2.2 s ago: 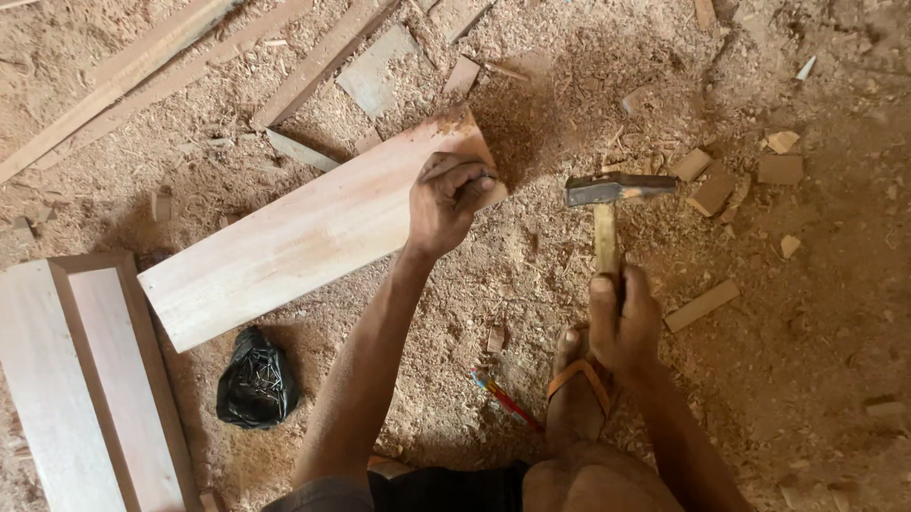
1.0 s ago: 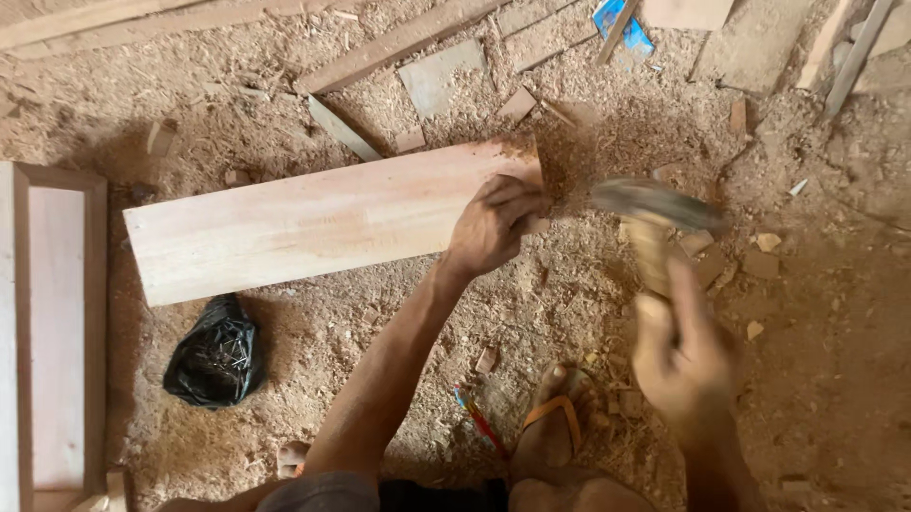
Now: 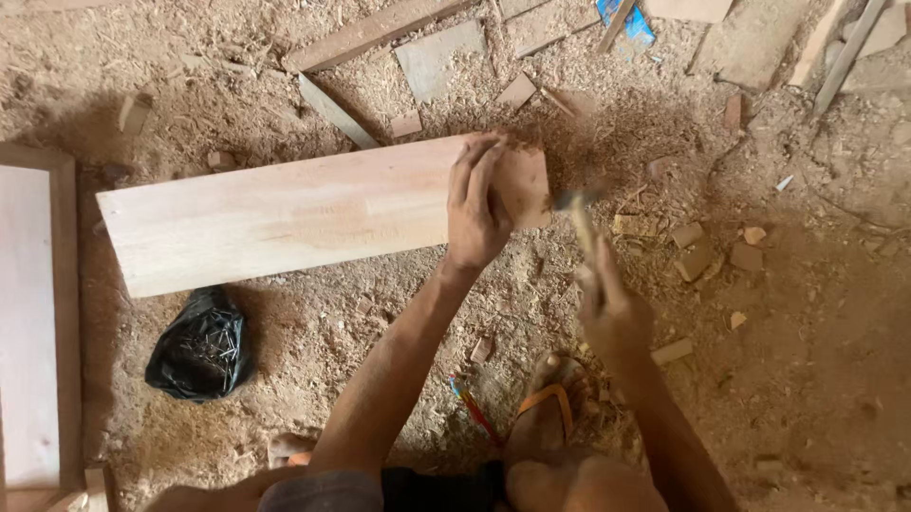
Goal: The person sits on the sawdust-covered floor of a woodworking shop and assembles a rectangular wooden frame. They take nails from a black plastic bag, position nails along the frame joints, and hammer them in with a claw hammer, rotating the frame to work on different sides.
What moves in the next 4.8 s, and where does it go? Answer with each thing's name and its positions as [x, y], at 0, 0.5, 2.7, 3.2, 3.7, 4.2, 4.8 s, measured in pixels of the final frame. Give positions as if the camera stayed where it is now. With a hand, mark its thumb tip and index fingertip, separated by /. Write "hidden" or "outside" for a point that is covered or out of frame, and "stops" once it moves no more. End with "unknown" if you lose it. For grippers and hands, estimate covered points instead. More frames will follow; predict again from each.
hammer with wooden handle: [582, 228] [618, 244] [558, 303] [560, 304] [572, 304] [583, 242] [561, 226]
rectangular wooden frame: [325, 216] [324, 214] hidden [309, 153] [320, 172] [332, 210] [337, 208]
right hand: [595, 274]/[610, 237] [596, 272]/[610, 241] [552, 342]/[564, 314] [553, 342]/[566, 313] [568, 342]/[576, 318] [588, 296]/[600, 265] [563, 275]/[580, 239]

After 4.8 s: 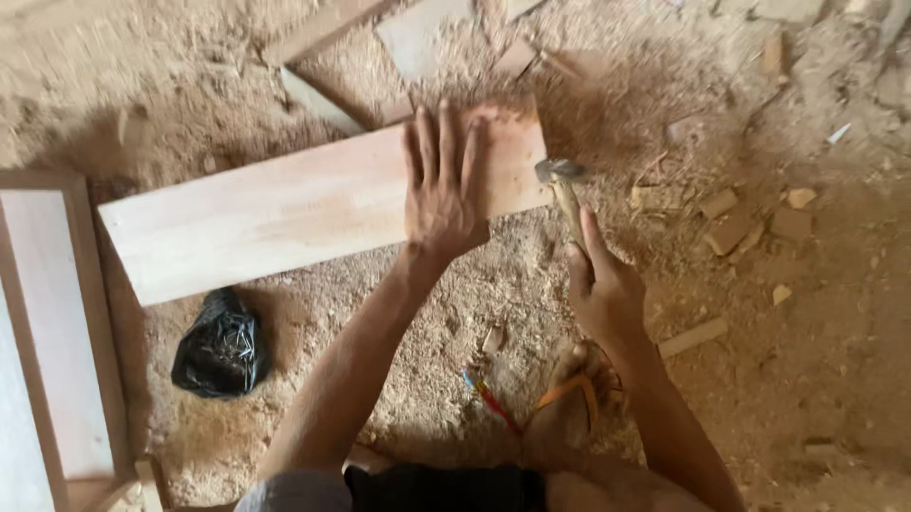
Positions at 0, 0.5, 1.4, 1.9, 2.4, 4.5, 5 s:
hammer with wooden handle: [568, 202] [571, 319] [558, 311] [562, 306] [569, 305] [562, 244] [562, 244]
rectangular wooden frame: [327, 202] [389, 171] [396, 151] [356, 146] [346, 151] outside outside
left hand: [465, 190]/[468, 126] [408, 139]/[451, 82] [393, 133]/[422, 91] [378, 119]/[389, 76] [391, 114]/[398, 77] outside outside
right hand: [572, 255]/[590, 215] [567, 361]/[582, 327] [559, 352]/[569, 320] [562, 353]/[575, 317] [570, 350]/[586, 315] [545, 278]/[554, 282] unknown

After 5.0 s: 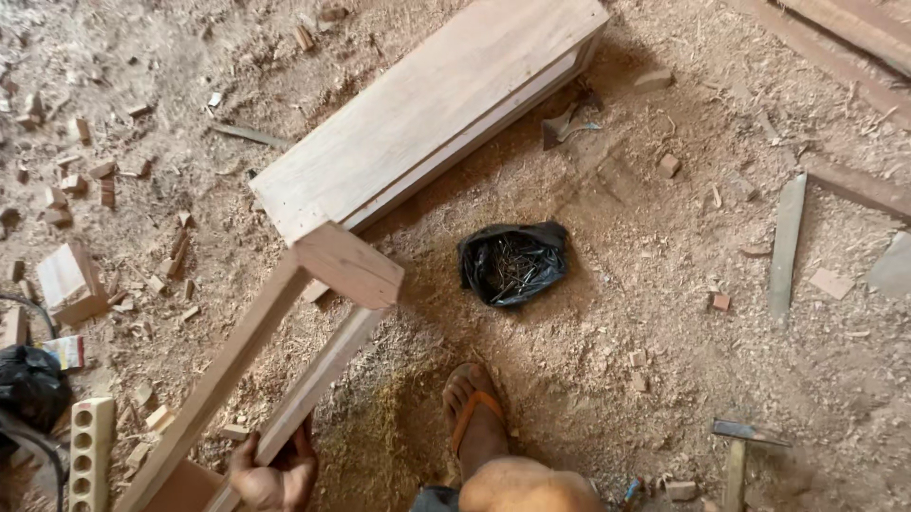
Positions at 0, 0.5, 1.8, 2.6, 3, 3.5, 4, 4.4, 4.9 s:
hammer with wooden handle: [737, 462] [737, 462] outside outside outside outside outside outside outside
rectangular wooden frame: [263, 391] [190, 364] hidden [373, 297] [373, 297] [373, 297] hidden hidden hidden
rectangular wooden frame: [430, 121] [430, 121] [699, 250] [781, 366] stops
left hand: [252, 438]/[272, 412] [203, 421]/[231, 384] [683, 195]/[728, 186] [796, 266]/[824, 267] [488, 244]/[485, 245] [507, 275]/[490, 270] [484, 261]/[472, 255] [460, 250]/[452, 240] [468, 255]/[466, 246]

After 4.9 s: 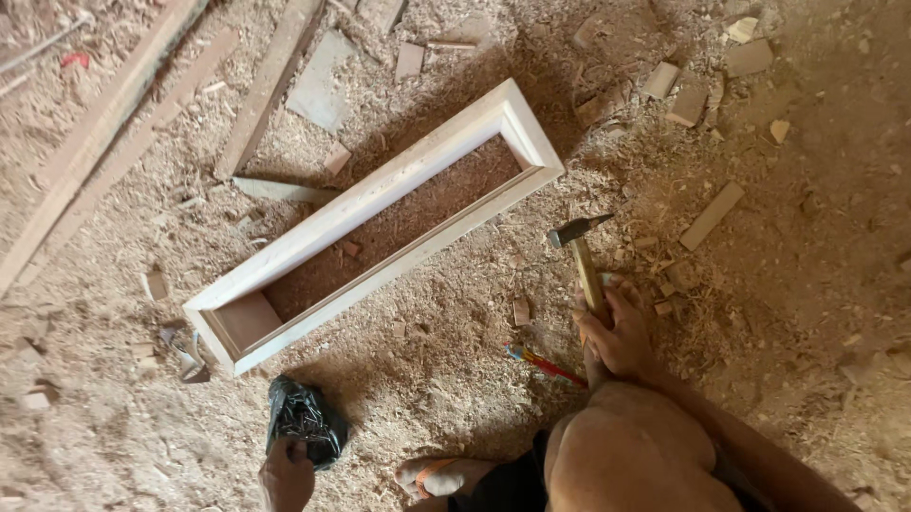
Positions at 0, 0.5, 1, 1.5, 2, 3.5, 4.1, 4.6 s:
hammer with wooden handle: [585, 263] [608, 175] [567, 148] [603, 147] [629, 142] [545, 110] [534, 120] [630, 91]
rectangular wooden frame: [376, 228] [394, 227] [435, 196] [454, 181] [471, 174] [380, 231] [373, 237] [370, 237]
left hand: [302, 437]/[297, 435] [339, 254]/[337, 236] [410, 110]/[406, 120] [494, 72]/[491, 74] [517, 93]/[500, 97] [441, 171]/[422, 161] [438, 177]/[420, 151] [424, 178]/[420, 149]
right hand: [579, 314]/[577, 297] [619, 230]/[604, 206] [590, 191]/[576, 176] [616, 192]/[605, 176] [645, 186]/[635, 171] [579, 162]/[561, 153] [574, 167]/[567, 125] [604, 148]/[612, 108]

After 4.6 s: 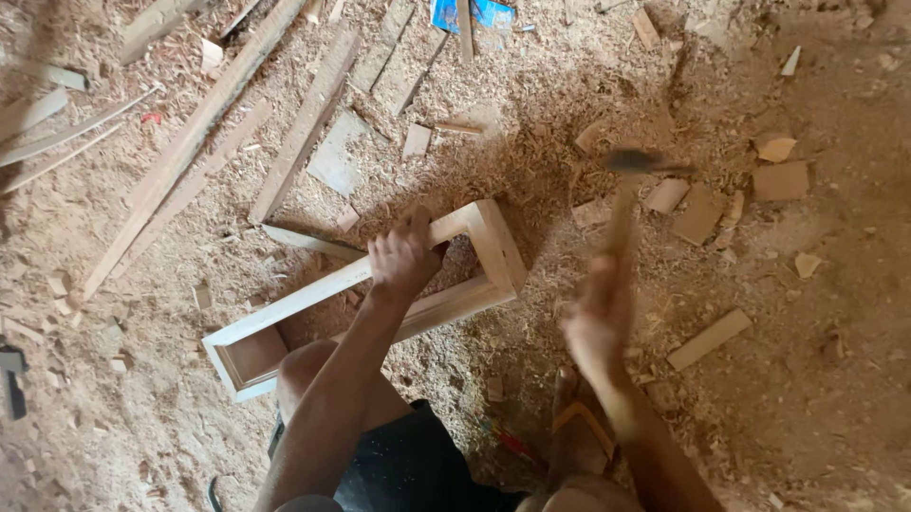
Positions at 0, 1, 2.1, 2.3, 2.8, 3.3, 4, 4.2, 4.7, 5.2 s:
hammer with wooden handle: [622, 213] [543, 224] [585, 217] [532, 227] [583, 291] [547, 228] [544, 215] [543, 211] [532, 240] [452, 176]
rectangular wooden frame: [366, 300] [346, 311] [341, 310] [347, 304] [346, 298] [342, 306] [326, 337] [326, 342] [329, 379] [322, 305]
left hand: [428, 244]/[426, 218] [446, 208]/[448, 200] [455, 199]/[444, 189] [449, 201]/[446, 201] [453, 190]/[448, 185] [387, 231]/[384, 226] [384, 258]/[383, 263] [385, 270]/[381, 266] [396, 386]/[399, 300] [370, 327]/[355, 252]
right hand: [583, 269]/[603, 224] [594, 270]/[571, 255] [568, 279]/[558, 258] [548, 287]/[553, 243] [579, 342]/[586, 324] [552, 255]/[561, 230] [552, 280]/[557, 241] [551, 282]/[558, 244] [560, 314]/[562, 279] [482, 232]/[482, 192]

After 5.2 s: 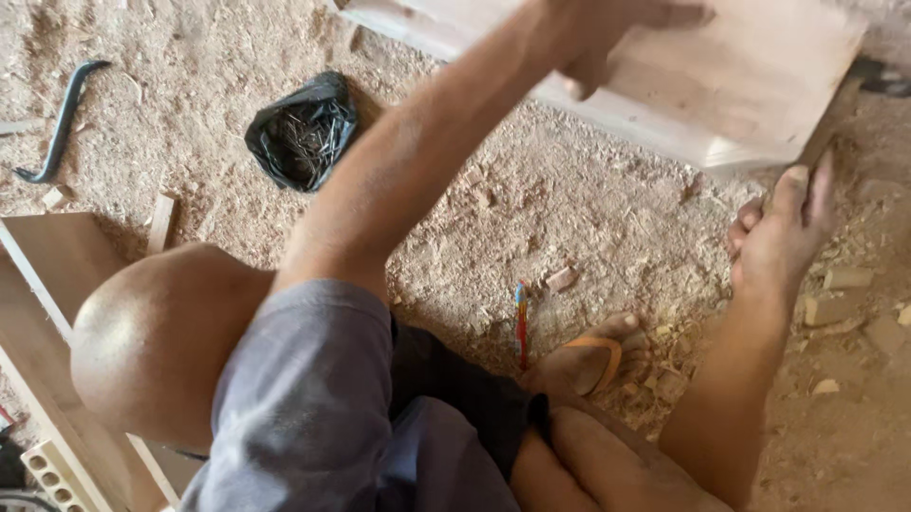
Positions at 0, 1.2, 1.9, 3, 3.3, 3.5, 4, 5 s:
hammer with wooden handle: [847, 107] [746, 212] [757, 267] outside [875, 112] [889, 115] [904, 113] [840, 127]
rectangular wooden frame: [641, 64] [574, 39] [574, 39] [547, 50] [546, 41] [545, 44] [539, 43] [562, 43]
left hand: [593, 134]/[682, 54] [316, 115]/[302, 126] [730, 59]/[730, 53] [778, 84]/[777, 76] [778, 85]/[779, 81] [779, 86]/[779, 83] [725, 43]/outside [744, 42]/[793, 3]
right hand: [795, 176]/[818, 146] [712, 250]/[733, 233] [711, 296]/[741, 286] [860, 220]/outside [825, 198]/[893, 164] [825, 201]/[896, 164] [857, 201]/outside [791, 201]/[854, 173]

